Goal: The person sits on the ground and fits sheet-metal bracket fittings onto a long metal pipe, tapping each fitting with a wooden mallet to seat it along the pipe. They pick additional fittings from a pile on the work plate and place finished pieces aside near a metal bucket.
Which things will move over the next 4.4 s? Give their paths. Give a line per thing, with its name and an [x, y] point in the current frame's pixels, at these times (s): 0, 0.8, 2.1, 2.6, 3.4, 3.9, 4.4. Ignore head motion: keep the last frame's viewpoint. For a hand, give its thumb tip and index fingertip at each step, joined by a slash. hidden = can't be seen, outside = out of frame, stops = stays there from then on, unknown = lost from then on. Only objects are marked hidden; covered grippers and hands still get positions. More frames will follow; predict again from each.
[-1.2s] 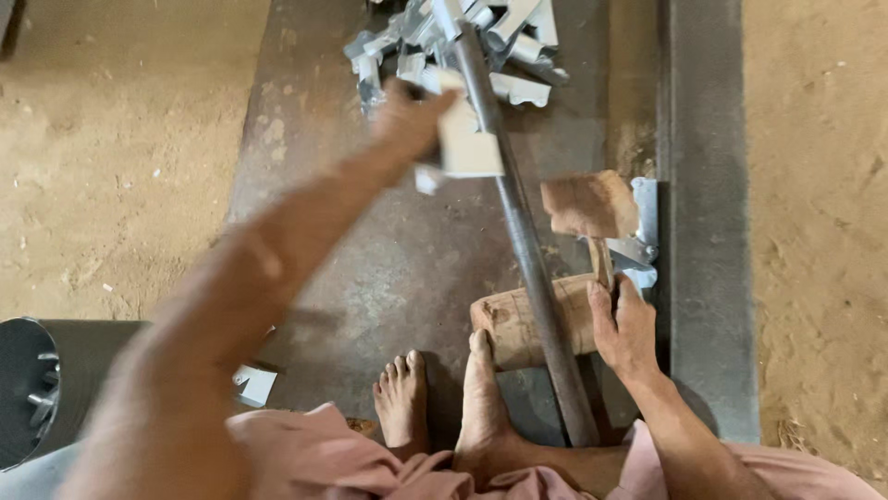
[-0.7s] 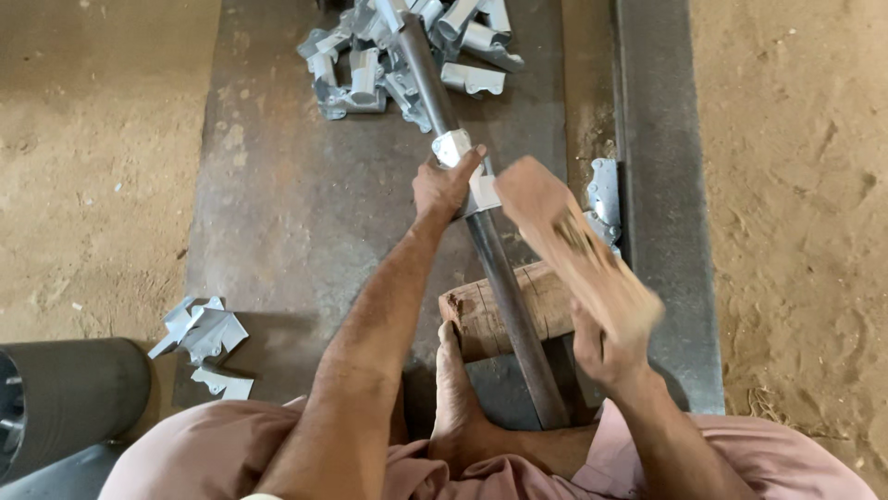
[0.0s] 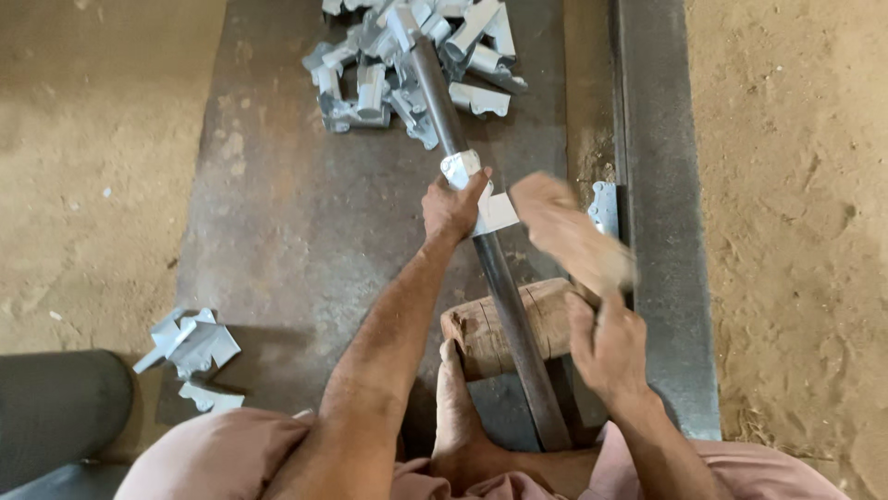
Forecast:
wooden mallet: [573, 239] [622, 211] [533, 237] [610, 210] [650, 241] [545, 201] [544, 209]
sheet-metal bracket fitting: [479, 192] [478, 216] [465, 225] [465, 235] [449, 231] [457, 245] [466, 250]
left hand: [487, 171]/[463, 175] [488, 188]/[455, 210] [457, 187]/[487, 204] [445, 203]/[487, 211] [470, 277]/[490, 265] [462, 208]/[448, 204] [442, 191]/[435, 217]
right hand: [568, 301]/[582, 293] [611, 295]/[608, 296] [568, 274]/[564, 278] [575, 268]/[564, 295] [607, 265]/[600, 279] [549, 266]/[542, 282] [541, 273]/[542, 281]

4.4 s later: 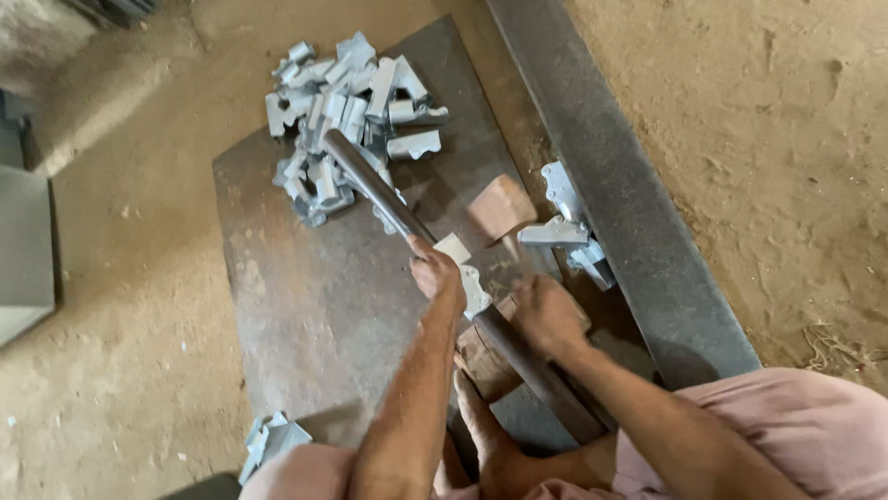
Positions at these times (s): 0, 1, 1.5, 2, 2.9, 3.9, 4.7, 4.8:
wooden mallet: [501, 212] [488, 222] [547, 171] [472, 225] [513, 223] [532, 187] [551, 202] [555, 202]
sheet-metal bracket fitting: [461, 275] [457, 270] [462, 254] [470, 252] [281, 151] hidden hidden hidden
sheet-metal bracket fitting: [291, 480] [291, 480] [291, 480] [291, 480] [291, 480] [322, 476] [363, 196] [402, 213]
left hand: [412, 236]/[425, 256] [407, 242]/[439, 241] [430, 237]/[459, 230] [454, 225]/[472, 219] [281, 183]/[274, 169] [308, 478]/[312, 483] [342, 206]/[343, 183] [382, 209]/[392, 206]
right hand: [522, 272]/[532, 277] [528, 273]/[535, 281] [541, 272]/[548, 267] [529, 283]/[540, 287] [542, 282]/[551, 282] [583, 238]/[599, 266] [561, 264]/[578, 267] [563, 263]/[584, 269]

